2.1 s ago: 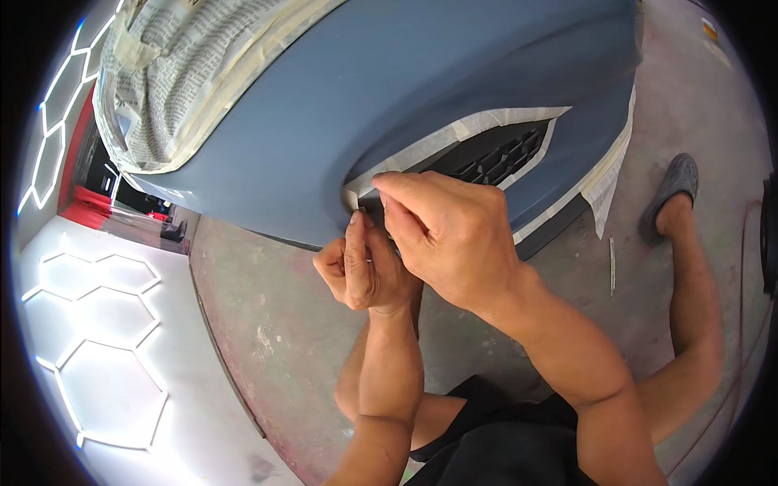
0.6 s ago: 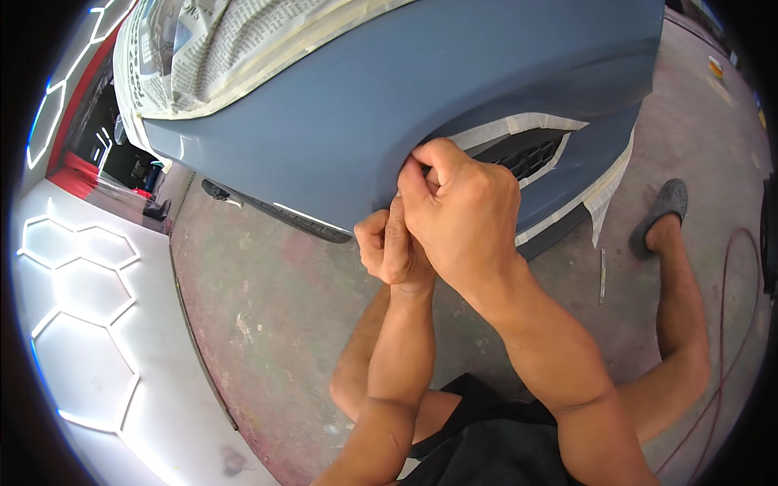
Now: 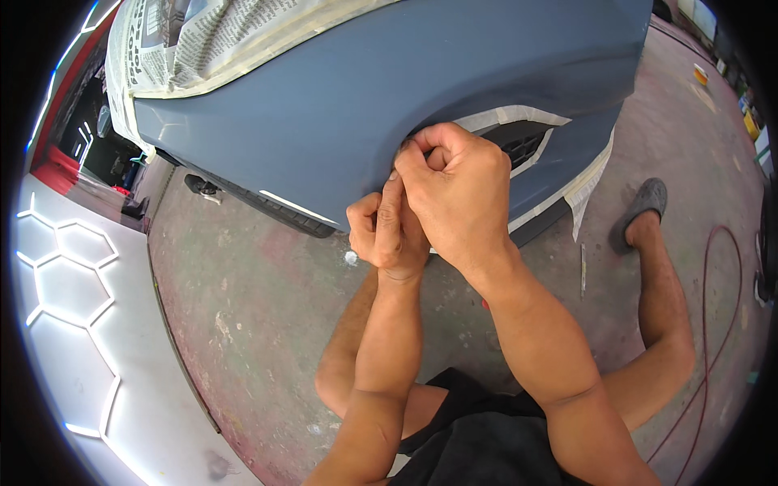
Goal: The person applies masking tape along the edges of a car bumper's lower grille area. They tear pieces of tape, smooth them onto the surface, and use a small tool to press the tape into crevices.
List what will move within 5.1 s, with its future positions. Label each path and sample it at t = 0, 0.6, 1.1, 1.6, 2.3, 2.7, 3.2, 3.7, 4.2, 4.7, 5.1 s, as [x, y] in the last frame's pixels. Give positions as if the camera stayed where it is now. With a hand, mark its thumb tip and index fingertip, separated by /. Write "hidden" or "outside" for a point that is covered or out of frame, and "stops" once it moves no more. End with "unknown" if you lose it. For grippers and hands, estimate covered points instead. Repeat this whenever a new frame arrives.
short strip of masking tape: hidden [396, 157] hidden hidden [384, 159] [376, 163] [385, 167] [395, 163] [401, 161] [410, 152] [410, 152]
left hand: [402, 185]/[392, 172] [395, 183]/[390, 171] [402, 181]/[397, 171] [403, 182]/[400, 167] [372, 190]/[380, 176] [379, 192]/[374, 185] [380, 189]/[381, 184] [395, 183]/[391, 175] [414, 189]/[394, 181] [410, 177]/[396, 166] [403, 173]/[398, 168]
right hand: [408, 146]/[411, 156] [412, 154]/[411, 138] [405, 147]/[409, 149] [417, 151]/[429, 158] [441, 177]/[441, 161] [423, 186]/[427, 165] [427, 168]/[418, 159] [422, 167]/[426, 159] [439, 164]/[434, 154] [425, 160]/[417, 148] [440, 154]/[434, 148]

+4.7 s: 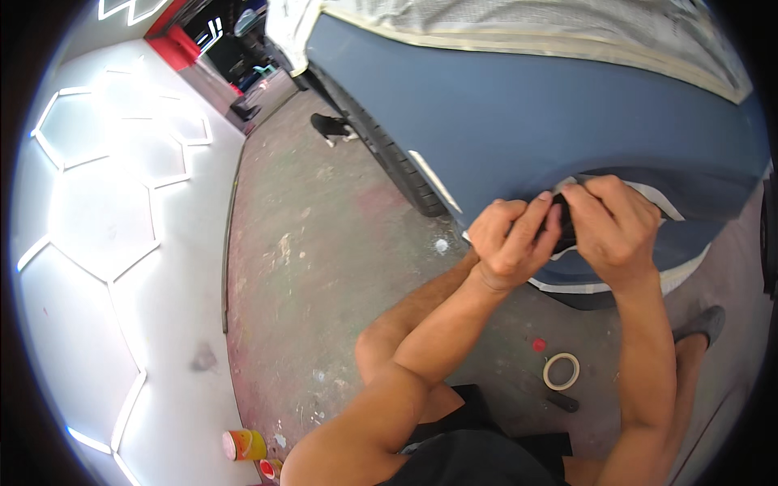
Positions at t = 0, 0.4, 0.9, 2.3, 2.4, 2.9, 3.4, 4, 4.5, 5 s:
short strip of masking tape: [563, 186] [563, 186] [557, 186] [571, 266] [570, 266] [557, 281] [554, 285] [565, 281] [546, 262] [591, 281]
left hand: [549, 205]/[547, 191] [545, 199]/[547, 194] [543, 204]/[544, 198] [536, 263]/[550, 261] [536, 265]/[552, 260] [535, 284]/[534, 280] [545, 291]/[551, 279] [557, 276]/[561, 279] [539, 253]/[547, 248] [546, 281]/[560, 288]
right hand: [573, 199]/[574, 187] [586, 200]/[586, 194] [582, 198]/[576, 187] [597, 274]/[598, 271] [597, 276]/[598, 274] [598, 280]/[593, 262] [571, 292]/[566, 286] [578, 289]/[579, 284] [594, 280]/[597, 264] [581, 288]/[603, 283]

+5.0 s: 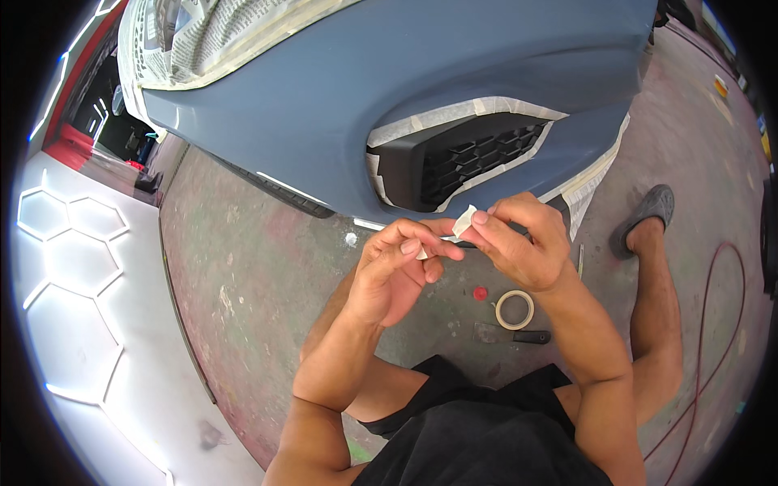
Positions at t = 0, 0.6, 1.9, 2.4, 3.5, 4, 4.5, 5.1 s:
short strip of masking tape: [464, 221] [422, 227] [370, 158] [363, 157] [356, 159] [352, 160] [377, 153] [379, 149]
small torn piece of masking tape: [422, 253] [399, 249] hidden hidden hidden hidden hidden hidden
left hand: [411, 240]/[432, 241] [395, 245]/[411, 226] [293, 274]/[294, 251] [300, 279]/[303, 257] [326, 281]/[312, 236] [336, 274]/[315, 226] [340, 286]/[324, 243] [343, 295]/[333, 251]
right hand: [461, 231]/[474, 218] [459, 247]/[468, 229] [377, 175]/[389, 177] [368, 169]/[379, 166] [359, 173]/[370, 166] [363, 173]/[374, 171] [393, 179]/[395, 177] [379, 158]/[376, 167]

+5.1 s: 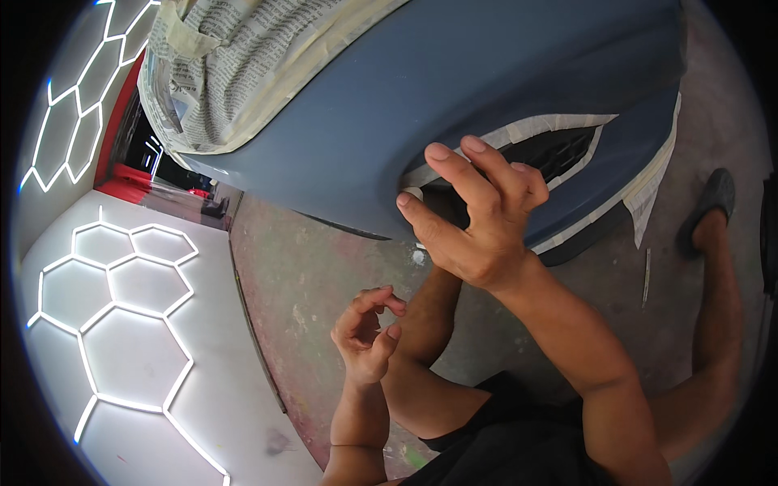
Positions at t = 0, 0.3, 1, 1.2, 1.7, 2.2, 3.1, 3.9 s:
slim metal utility knife: [647, 276] [647, 276] [647, 276] [647, 276] [647, 276] [647, 272] [593, 288] [481, 241]
left hand: [398, 329]/[386, 287] [408, 330]/[393, 285] [448, 301]/[438, 250] [414, 306]/[407, 256] [413, 307]/[410, 276] [424, 300]/[425, 276] [443, 303]/[438, 284] [425, 315]/[409, 300]
right hand: [416, 200]/[415, 209] [460, 196]/[444, 187] [648, 286]/[659, 278] [608, 305]/[615, 295] [591, 353]/[593, 344] [640, 276]/[650, 273] [597, 274]/[603, 259] [447, 260]/[476, 245]

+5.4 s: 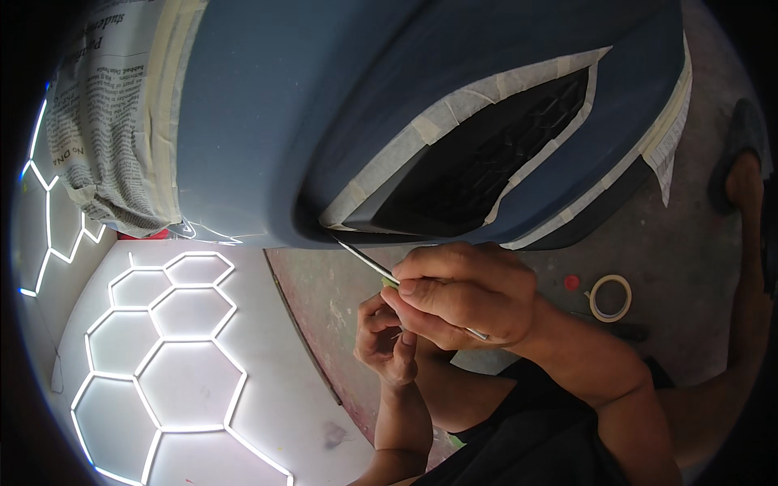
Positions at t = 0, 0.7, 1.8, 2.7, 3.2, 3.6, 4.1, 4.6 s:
slim metal utility knife: [399, 282] [410, 294] [413, 284] [416, 281] [475, 448] [536, 480] [680, 283] [651, 319]
left hand: [410, 331]/[400, 313] [409, 331]/[402, 317] [419, 334]/[412, 323] [423, 341]/[414, 329] [463, 294]/[428, 273] [462, 275]/[430, 253] [468, 320]/[435, 299] [476, 278]/[483, 278]
right hand: [387, 295]/[407, 291] [405, 307]/[430, 305] [407, 294]/[434, 286] [410, 272]/[430, 274] [582, 339]/[630, 330] [629, 343]/[670, 326] [680, 249]/[685, 241] [672, 238]/[679, 222]

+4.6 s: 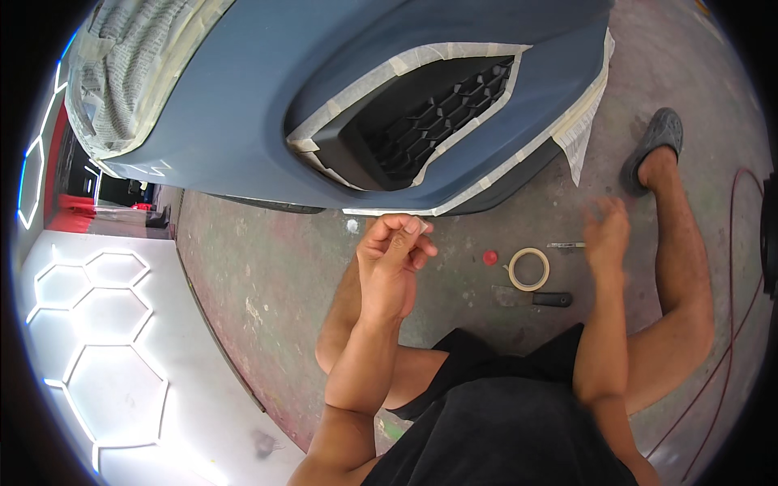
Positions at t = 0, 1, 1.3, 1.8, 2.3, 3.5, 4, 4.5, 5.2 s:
small torn piece of masking tape: [424, 226] [428, 204] [424, 213] [419, 212] [437, 209] [310, 165] [304, 155] [299, 162] [302, 166]
left hand: [410, 222]/[415, 223] [399, 225]/[407, 211] [413, 215]/[416, 205] [416, 218]/[416, 215] [405, 218]/[408, 215] [331, 249]/[333, 237] [325, 250]/[326, 238] [312, 253]/[285, 235] [312, 246]/[285, 217]
right hand: [583, 210]/[590, 197] [441, 202]/[437, 200] [435, 213]/[429, 212] [432, 221]/[423, 209] [449, 205]/[443, 206] [322, 177]/[331, 177] [310, 172]/[316, 173] [316, 184]/[315, 176] [321, 185]/[317, 172]

